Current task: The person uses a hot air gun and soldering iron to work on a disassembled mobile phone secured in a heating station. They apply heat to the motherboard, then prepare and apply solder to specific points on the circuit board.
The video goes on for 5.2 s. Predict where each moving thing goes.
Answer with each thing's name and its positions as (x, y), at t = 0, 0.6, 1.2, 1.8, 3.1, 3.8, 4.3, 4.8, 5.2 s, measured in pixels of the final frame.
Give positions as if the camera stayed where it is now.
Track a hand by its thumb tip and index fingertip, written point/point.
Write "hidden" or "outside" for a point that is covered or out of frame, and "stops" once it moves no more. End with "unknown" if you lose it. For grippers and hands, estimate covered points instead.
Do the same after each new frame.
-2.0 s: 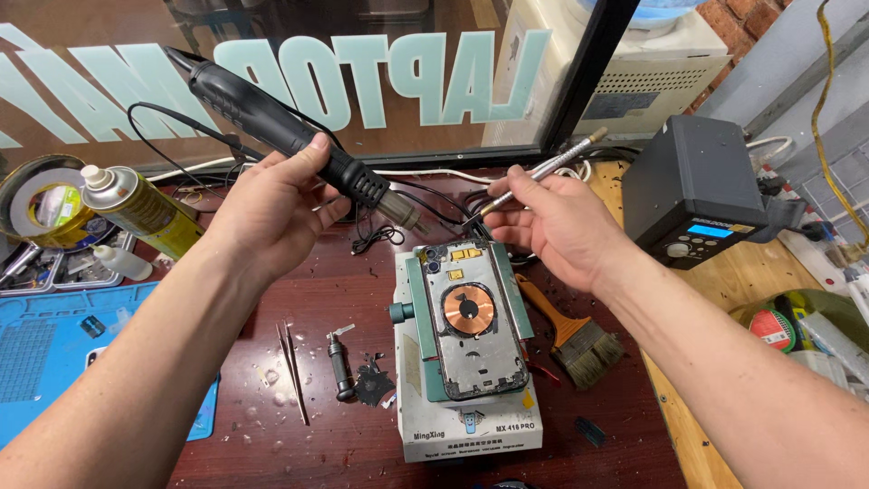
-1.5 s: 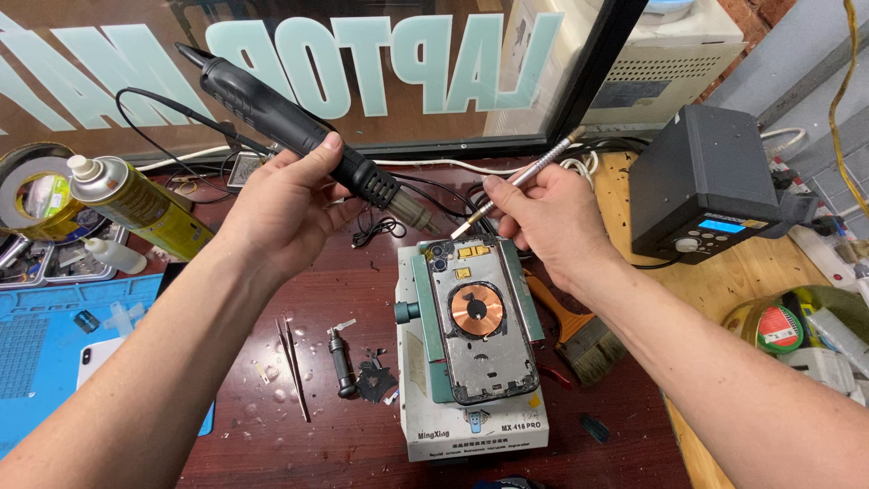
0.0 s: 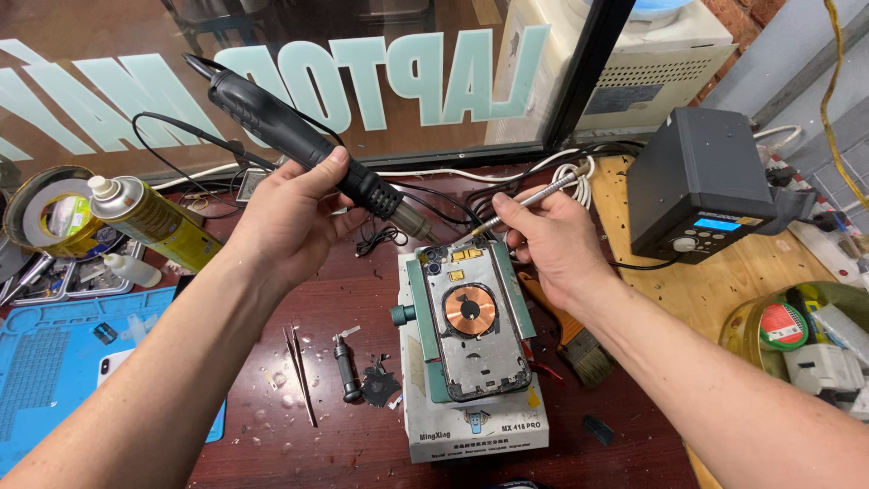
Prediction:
black hot air gun: (310, 147) (317, 144) (321, 135) (323, 134) (316, 135) (319, 133) (312, 137) (319, 136) (313, 140)
silver pen-shaped blade tool: (516, 208) (520, 216) (521, 223) (513, 227) (522, 218) (512, 204) (506, 207) (499, 208) (498, 211)
left hand: (341, 150)/(341, 165) (349, 152)/(349, 165) (356, 150)/(356, 161) (357, 148)/(360, 159) (349, 146)/(351, 159) (355, 146)/(359, 157) (348, 149)/(348, 160) (354, 149)/(356, 157) (346, 148)/(348, 156)
right hand: (498, 202)/(507, 213) (497, 212)/(505, 221) (497, 215)/(510, 229) (495, 216)/(512, 231) (500, 212)/(508, 227) (486, 206)/(494, 213) (488, 204)/(495, 215) stops

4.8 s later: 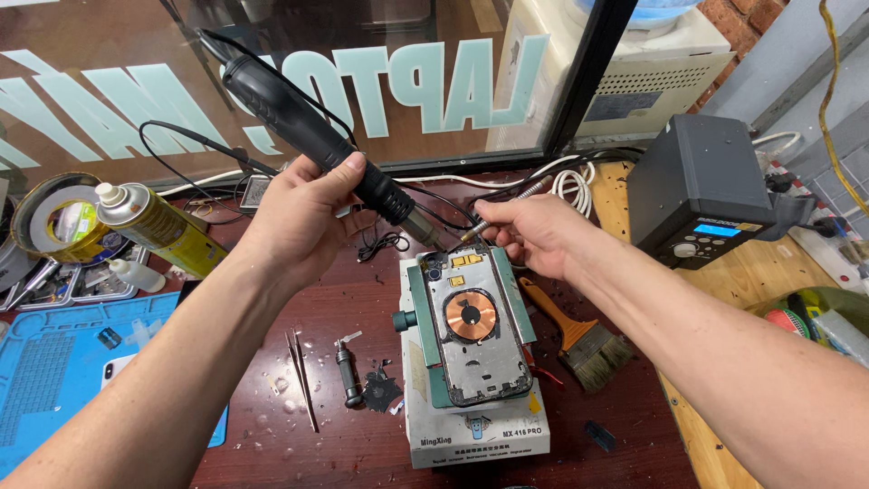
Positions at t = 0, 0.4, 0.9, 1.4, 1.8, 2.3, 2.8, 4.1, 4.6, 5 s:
black hot air gun: (322, 144) (316, 148) (298, 146) (284, 153) (285, 148) (286, 149) (285, 147) (297, 145) (304, 147) (292, 149)
silver pen-shaped blade tool: (500, 215) (498, 217) (538, 159) (469, 234) (465, 235) (467, 229) (491, 166) (508, 189) stops
left hand: (356, 157)/(358, 164) (348, 156)/(350, 163) (331, 151)/(332, 162) (318, 164)/(315, 171) (321, 158)/(317, 168) (324, 160)/(321, 168) (318, 151)/(318, 160) (333, 156)/(335, 163) (338, 156)/(338, 163) (325, 154)/(328, 165)
right hand: (478, 207)/(486, 220) (483, 209)/(489, 225) (510, 171)/(495, 171) (453, 263)/(448, 249) (454, 264)/(447, 251) (454, 260)/(451, 245) (472, 179)/(470, 199) (497, 172)/(490, 196) (506, 186)/(499, 201) (504, 177)/(496, 193)

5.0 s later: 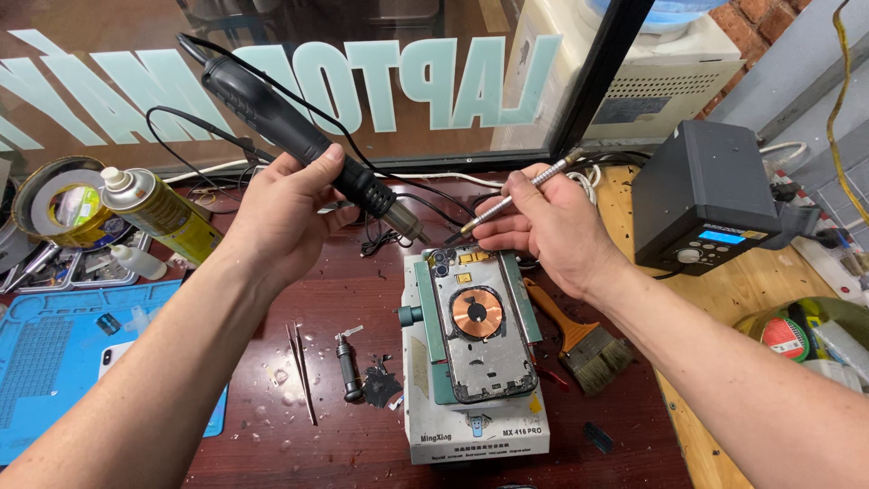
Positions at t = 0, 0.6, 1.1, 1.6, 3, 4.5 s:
silver pen-shaped blade tool: (516, 196) (520, 200) (521, 201) (497, 211) (519, 204) (514, 201)
right hand: (514, 178)/(505, 193) (492, 204)/(500, 205) (498, 201)/(504, 206) (478, 212)/(483, 216) (492, 204)/(498, 212) (498, 197)/(499, 205)

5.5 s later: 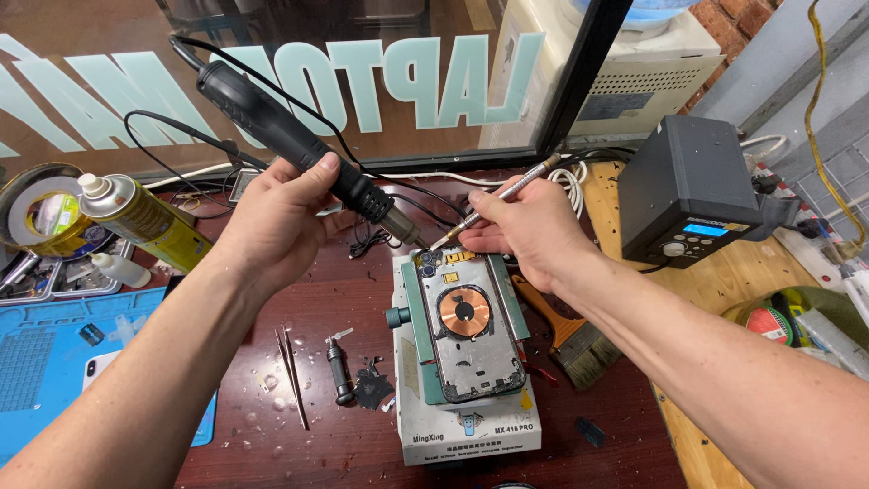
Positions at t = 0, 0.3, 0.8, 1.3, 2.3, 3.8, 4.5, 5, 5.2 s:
black hot air gun: (300, 145) (297, 142) (281, 146) (302, 142) (289, 135) (312, 185) (266, 161) (281, 154) (286, 156)
silver pen-shaped blade tool: (496, 201) (494, 195) (502, 201) (494, 193) (492, 186) (420, 148) (499, 186) (499, 195) (499, 195)
left hand: (332, 155)/(338, 164) (329, 153)/(335, 161) (312, 154)/(317, 161) (333, 153)/(339, 161) (319, 146)/(320, 154) (354, 201)/(344, 193) (302, 140)/(298, 179) (306, 117)/(310, 147) (312, 121)/(314, 150)
right hand: (476, 194)/(478, 204) (469, 194)/(469, 203) (485, 195)/(489, 205) (471, 193)/(480, 200) (465, 188)/(465, 196) (420, 140)/(402, 147) (484, 184)/(485, 186) (482, 193)/(485, 195) (482, 194)/(483, 194)

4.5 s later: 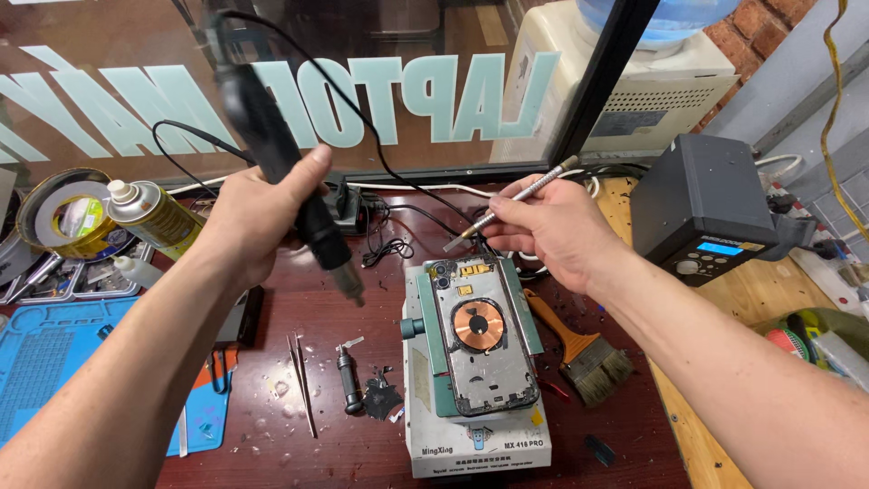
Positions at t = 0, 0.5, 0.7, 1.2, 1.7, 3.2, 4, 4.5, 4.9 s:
black hot air gun: (288, 174) (303, 168) (308, 169) (305, 174) (312, 171) (317, 169) (294, 175) (308, 172) (311, 173)
left hand: (323, 154)/(318, 191) (329, 133)/(331, 161) (334, 137)/(335, 164) (330, 139)/(332, 167) (336, 140)/(339, 169) (343, 140)/(344, 165) (312, 141)/(319, 169) (331, 140)/(329, 167) (336, 141)/(339, 168)
right hand: (499, 200)/(500, 201) (496, 209)/(499, 211) (496, 209)/(498, 209) (497, 210)/(498, 211) (488, 211)/(494, 209) (486, 215)/(489, 217) (495, 209)/(496, 213) (482, 219)/(490, 218) (480, 218)/(493, 222)

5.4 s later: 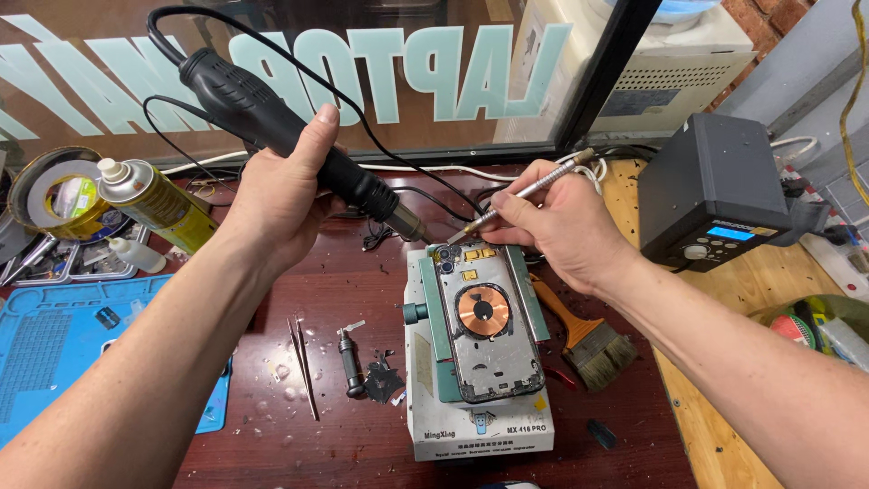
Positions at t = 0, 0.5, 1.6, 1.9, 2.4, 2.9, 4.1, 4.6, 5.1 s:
black hot air gun: (301, 147) (318, 146) (291, 159) (299, 154) (312, 153) (309, 152) (281, 156) (293, 157) (302, 143)
silver pen-shaped blade tool: (521, 196) (514, 192) (514, 191) (518, 195) (511, 193) (509, 194) (515, 177) (512, 189) (512, 189)
left hand: (327, 112)/(329, 144) (346, 112)/(344, 142) (314, 124)/(317, 156) (318, 114)/(319, 147) (337, 118)/(333, 151) (338, 120)/(333, 150) (311, 127)/(314, 156) (315, 121)/(323, 154) (343, 124)/(343, 155)

